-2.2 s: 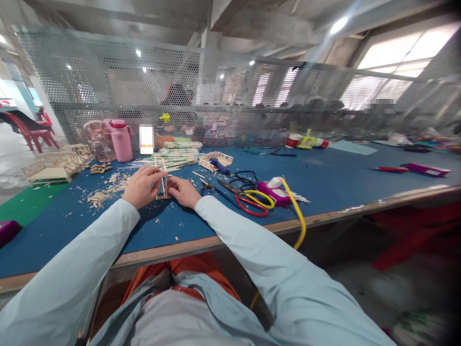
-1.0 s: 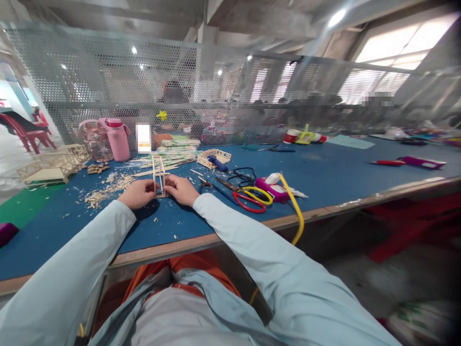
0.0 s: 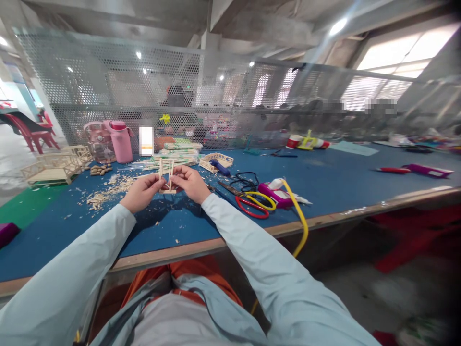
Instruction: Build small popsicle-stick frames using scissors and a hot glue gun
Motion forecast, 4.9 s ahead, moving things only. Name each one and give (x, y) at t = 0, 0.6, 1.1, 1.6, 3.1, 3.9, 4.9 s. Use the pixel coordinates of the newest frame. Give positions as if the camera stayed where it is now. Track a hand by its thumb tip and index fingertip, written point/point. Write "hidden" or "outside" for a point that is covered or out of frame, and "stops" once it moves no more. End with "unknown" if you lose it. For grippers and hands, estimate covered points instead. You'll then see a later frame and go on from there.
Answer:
short wooden stick: (171, 174) (172, 172) (171, 172) (171, 173) (188, 165) hidden hidden
left hand: (168, 181)/(167, 187) (172, 197)/(165, 182) (173, 194)/(165, 182) (173, 196)/(166, 183) (167, 199)/(159, 185) (144, 165)/(146, 177) (156, 179)/(157, 191)
right hand: (168, 177)/(171, 175) (168, 175)/(171, 174) (168, 175)/(171, 173) (168, 176)/(171, 173) (186, 166)/(190, 157) (214, 163)/(218, 159) (209, 174)/(204, 174)

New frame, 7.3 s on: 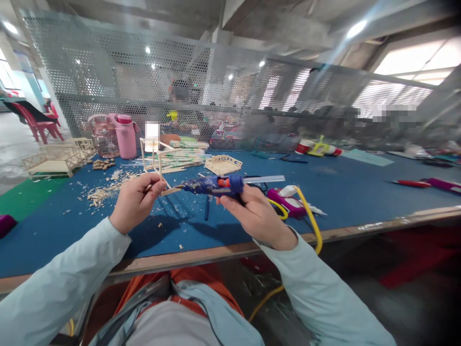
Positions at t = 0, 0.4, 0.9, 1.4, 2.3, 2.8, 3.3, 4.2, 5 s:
wooden stick frame: (158, 165) (164, 166) (164, 166) (172, 177) (178, 185) (167, 182) (171, 186) stops
blue hot glue gun: (218, 185) (216, 187) (218, 186) (235, 160) (223, 165) (231, 172) stops
short wooden stick: hidden hidden hidden hidden hidden (199, 180) (195, 166) (180, 191) (178, 191)
left hand: (163, 183)/(163, 188) (163, 184)/(165, 190) (164, 184)/(165, 190) (169, 188)/(169, 194) (171, 196)/(170, 199) (166, 198)/(165, 200) (149, 179)/(166, 171) (166, 176)/(160, 169) (168, 174)/(168, 168)
right hand: (220, 196)/(212, 194) (217, 198)/(213, 193) (219, 197)/(215, 194) (235, 168)/(233, 162) (214, 165)/(213, 166) (196, 175)/(194, 180) (198, 166)/(193, 169) (179, 192)/(178, 194) (177, 191)/(172, 192)

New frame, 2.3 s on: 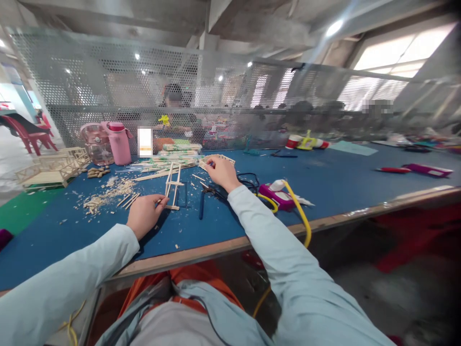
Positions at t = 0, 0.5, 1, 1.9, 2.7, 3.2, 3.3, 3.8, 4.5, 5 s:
wooden stick frame: (173, 187) (162, 186) stops
blue hot glue gun: (213, 165) (220, 172) stops
short wooden stick: hidden (193, 181) (187, 168) (175, 193) (173, 193) stops
left hand: (167, 199)/(167, 202) (162, 201)/(162, 203) (142, 183)/(159, 175) (160, 180)/(155, 173) (163, 178)/(162, 172) (163, 178)/(163, 176) (164, 179)/(166, 174) (164, 183)/(169, 183) stops
right hand: (207, 166)/(206, 167) (190, 176)/(188, 182) (190, 168)/(185, 171) (174, 194)/(173, 196) (172, 194)/(167, 195) stops

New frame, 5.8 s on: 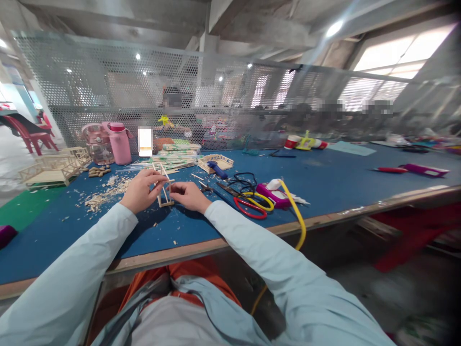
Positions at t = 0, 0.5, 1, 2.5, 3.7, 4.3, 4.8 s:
left hand: (163, 182)/(168, 181) (165, 183)/(168, 172) (164, 182)/(169, 178) (151, 187)/(155, 186) (152, 179)/(153, 174) (155, 206)/(161, 191) (156, 204)/(162, 194)
right hand: (170, 195)/(166, 193) (173, 186)/(172, 181) (172, 181)/(171, 184) (184, 191)/(177, 190) (192, 185)/(183, 181) (161, 204)/(164, 192) (163, 199)/(167, 198)

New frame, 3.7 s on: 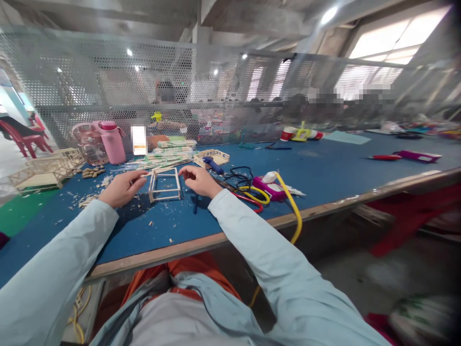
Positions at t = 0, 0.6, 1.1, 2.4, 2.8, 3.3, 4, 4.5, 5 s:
left hand: (147, 178)/(149, 172) (152, 205)/(158, 190) (153, 203)/(159, 192) (170, 199)/(168, 202) (172, 198)/(169, 202) (172, 198)/(169, 201) (144, 201)/(143, 202) (151, 200)/(149, 201) (150, 201)/(148, 203)
right hand: (188, 181)/(180, 178) (158, 202)/(161, 190) (160, 197)/(164, 195) (181, 190)/(172, 189) (178, 191)/(174, 191) (178, 192)/(174, 191) (182, 201)/(184, 200) stops

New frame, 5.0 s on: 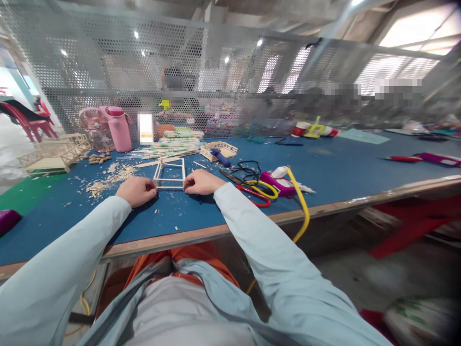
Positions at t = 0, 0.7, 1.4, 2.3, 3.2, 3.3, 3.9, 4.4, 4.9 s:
left hand: (155, 190)/(153, 192) (157, 189)/(154, 191) (152, 190)/(154, 190) (160, 167)/(160, 165) (151, 173)/(154, 167) (151, 175)/(152, 170) (145, 163)/(150, 159) (159, 166)/(162, 162) (148, 153)/(148, 146)
right hand: (188, 192)/(185, 192) (184, 188)/(187, 191) (196, 189)/(188, 191) (197, 163)/(200, 165) (190, 167)/(189, 167) (188, 161)/(188, 162) (188, 160)/(185, 155) (177, 168)/(181, 161) (187, 152)/(189, 147)

